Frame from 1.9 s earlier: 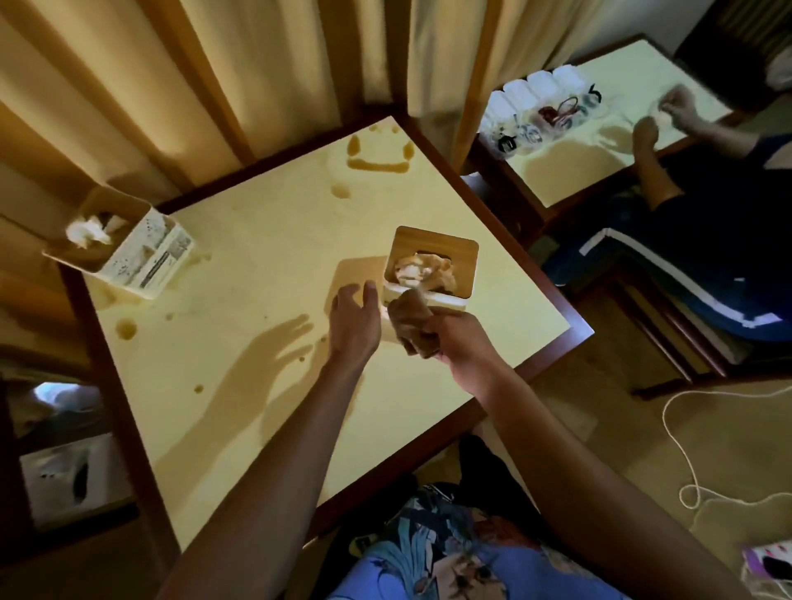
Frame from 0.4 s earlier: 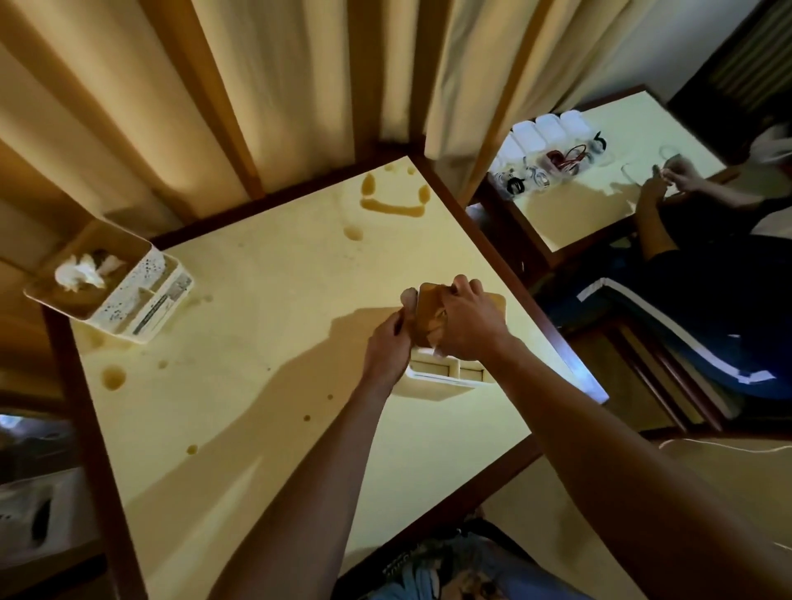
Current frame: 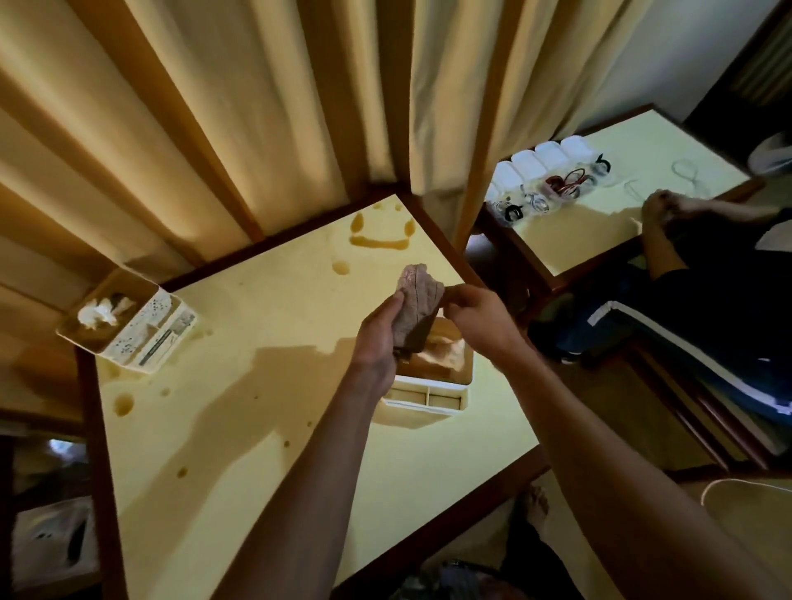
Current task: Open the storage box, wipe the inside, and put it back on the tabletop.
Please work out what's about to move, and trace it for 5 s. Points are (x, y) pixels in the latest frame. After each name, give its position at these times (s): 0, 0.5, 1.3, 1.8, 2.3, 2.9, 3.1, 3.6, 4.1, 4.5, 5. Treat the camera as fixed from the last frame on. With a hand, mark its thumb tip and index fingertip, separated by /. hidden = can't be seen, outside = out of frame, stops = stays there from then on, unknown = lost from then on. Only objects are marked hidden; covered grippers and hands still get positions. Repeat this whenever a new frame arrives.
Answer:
brown cleaning cloth: (417, 306) (562, 298) (474, 267) (439, 242) (425, 246) (411, 220) (381, 218) (348, 220) (345, 233) (387, 228) (426, 285)
left hand: (406, 296)/(422, 300) (561, 275)/(552, 272) (457, 256)/(464, 256) (411, 221)/(387, 228) (445, 274)/(394, 264) (462, 327)/(396, 292) stops
right hand: (447, 308)/(436, 298) (573, 268)/(551, 272) (484, 218)/(475, 224) (450, 202)/(449, 213) (420, 270)/(413, 249) (414, 243)/(402, 228) (380, 238)/(368, 225) (347, 238)/(335, 228) (354, 251)/(336, 244) (398, 243)/(381, 235) (452, 295)/(427, 289)

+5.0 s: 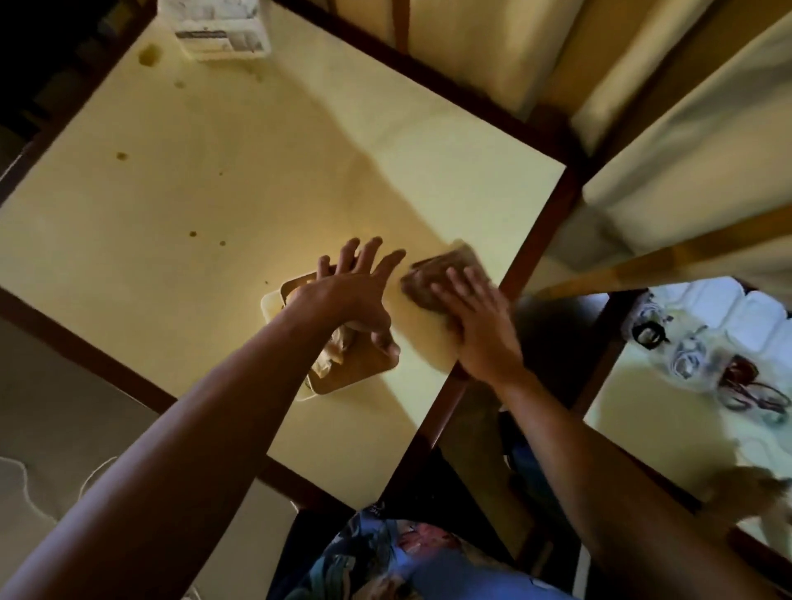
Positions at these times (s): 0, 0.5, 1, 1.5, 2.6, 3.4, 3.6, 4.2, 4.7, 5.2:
brown cleaning cloth: (443, 278) (405, 259) (361, 172) (492, 208) (407, 352) (447, 295) (390, 290) (402, 318) (384, 337) (529, 253)
white storage box with wooden lid: (334, 334) (339, 330) (335, 328) (335, 329) (336, 330) (398, 235) (319, 238) (314, 262) (392, 223) (529, 163)
left hand: (388, 348)/(400, 246) (339, 278)/(345, 244) (321, 271)/(328, 263) (317, 269)/(327, 265) (306, 364)/(293, 248) (374, 267)/(328, 186) (295, 275)/(234, 203) (287, 298)/(226, 232) (360, 260)/(319, 194) (510, 192)/(482, 109)
right hand: (448, 315)/(438, 282) (389, 293)/(370, 278) (355, 196)/(348, 176) (483, 236)/(480, 217) (423, 350)/(416, 325) (442, 306)/(444, 297) (360, 315)/(367, 276) (382, 353)/(387, 313) (409, 342)/(395, 324) (567, 237)/(565, 215)

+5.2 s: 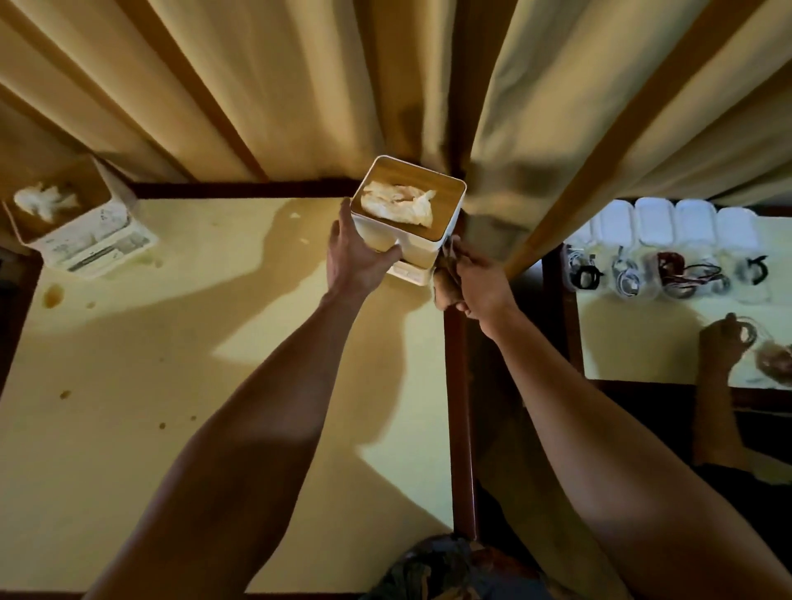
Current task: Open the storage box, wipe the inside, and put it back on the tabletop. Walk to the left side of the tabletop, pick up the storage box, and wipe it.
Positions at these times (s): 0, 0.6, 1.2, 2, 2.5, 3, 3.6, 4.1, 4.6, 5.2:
brown cleaning cloth: (447, 282) (440, 285) (327, 498) outside outside outside outside outside outside outside
left hand: (403, 247)/(346, 201) (399, 238)/(344, 202) (302, 502)/(317, 472) outside outside outside outside outside outside outside
right hand: (465, 256)/(455, 240) (458, 267)/(443, 264) (335, 467)/(314, 480) outside outside outside outside outside outside/(14, 317) outside

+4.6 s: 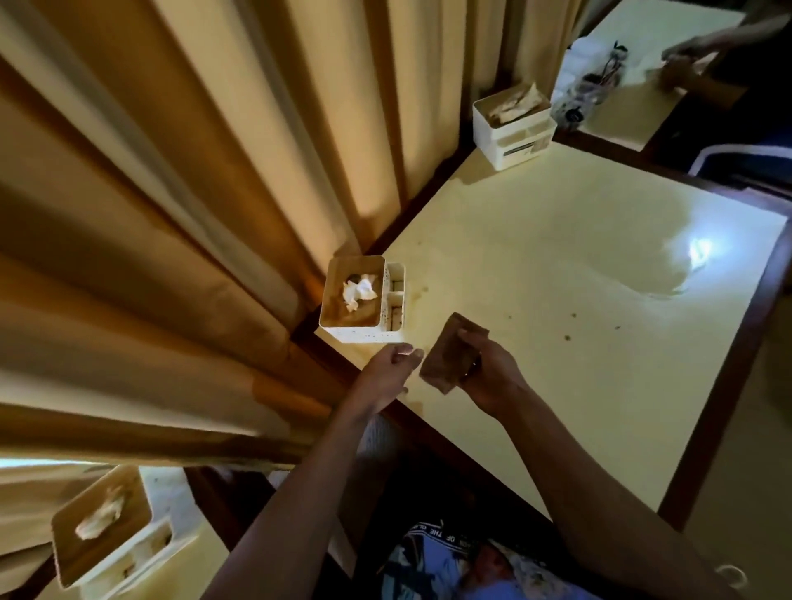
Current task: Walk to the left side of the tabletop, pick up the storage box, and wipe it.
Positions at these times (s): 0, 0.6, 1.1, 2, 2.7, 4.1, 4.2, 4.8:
brown cleaning cloth: (452, 353) (441, 346) (421, 316) (398, 278) (403, 303) (308, 363) (313, 355) (325, 330)
left hand: (419, 349)/(417, 351) (438, 300)/(436, 290) (395, 277)/(389, 258) (375, 329)/(314, 291) (383, 320)/(312, 293) (326, 364)/(316, 364) (329, 353)/(318, 357) (338, 342)/(304, 332)
right hand: (455, 338)/(454, 334) (468, 300)/(438, 321) (423, 316)/(426, 308) (389, 264)/(401, 274) (394, 309)/(395, 315) (343, 318)/(344, 257) (351, 322)/(342, 252) (349, 329)/(343, 252)

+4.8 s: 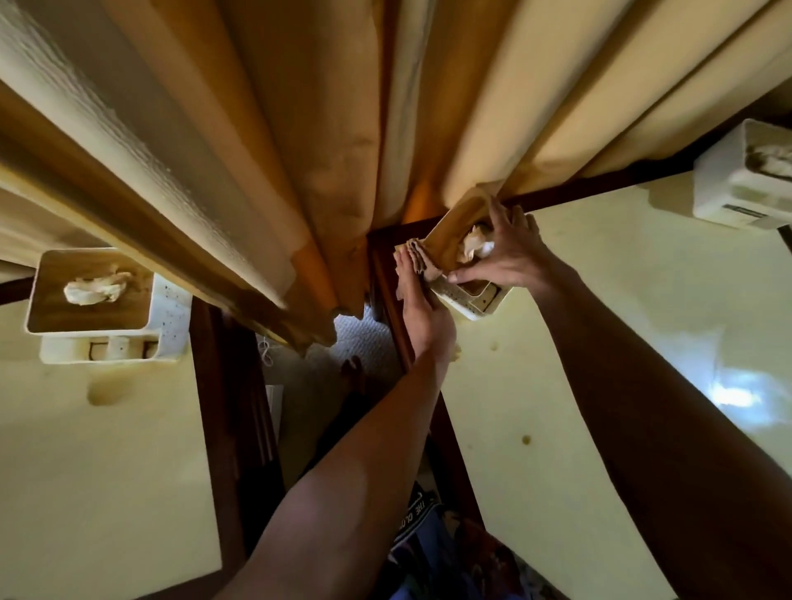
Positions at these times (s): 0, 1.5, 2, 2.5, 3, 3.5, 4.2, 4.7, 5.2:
brown cleaning cloth: (422, 262) (422, 266) (437, 232) (452, 201) (422, 277) (435, 302) (435, 254) (434, 244) (498, 201)
left hand: (426, 284)/(400, 248) (447, 263)/(431, 237) unknown
right hand: (447, 280)/(496, 191) (453, 275)/(494, 189) (444, 279)/(498, 187) (440, 276)/(493, 186) (437, 277)/(494, 186) (443, 273)/(500, 188) (486, 241)/(493, 242) (485, 240)/(497, 236) (478, 238)/(494, 231)

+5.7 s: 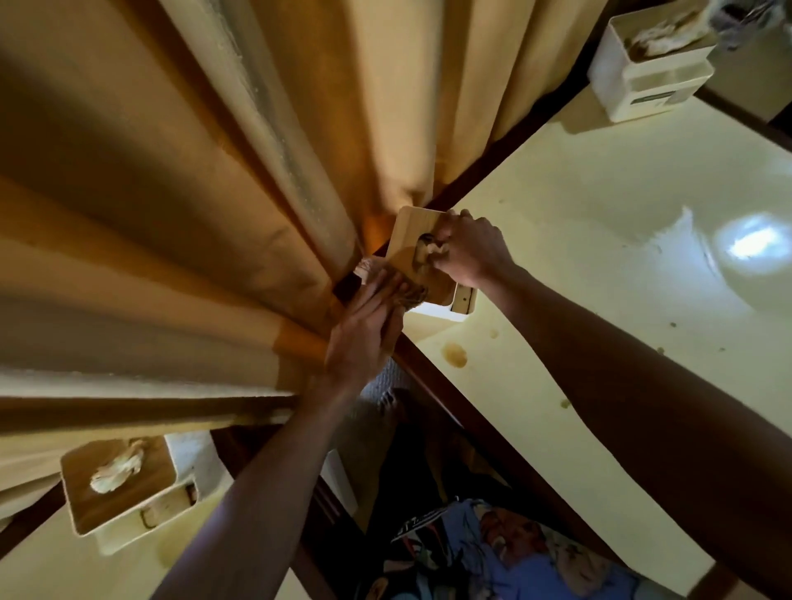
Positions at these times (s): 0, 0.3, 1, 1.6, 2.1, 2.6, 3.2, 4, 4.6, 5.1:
brown cleaning cloth: (390, 282) (388, 343) (413, 272) (512, 284) (454, 258) (445, 248) (417, 215) (492, 280) (528, 248) (488, 215)
speckled white storage box with wooden lid: (429, 261) (426, 266) (440, 273) (439, 267) (434, 263) (432, 261) (437, 268) (438, 265) (447, 265) (448, 265)
left hand: (397, 306)/(400, 281) (379, 320)/(384, 330) (394, 232)/(401, 233) (463, 271)/(466, 236) (411, 267)/(420, 259) (412, 266)/(417, 260) (415, 264)/(414, 257) (479, 277)/(416, 227) (455, 297)/(441, 227) (450, 296)/(423, 204)
right hand: (431, 255)/(441, 236) (428, 265)/(429, 252) (470, 252)/(471, 250) (508, 268)/(501, 272) (456, 228)/(467, 221) (454, 243)/(459, 235) (422, 210)/(415, 201) (485, 254)/(482, 274) (541, 248)/(528, 269) (490, 217)/(473, 216)

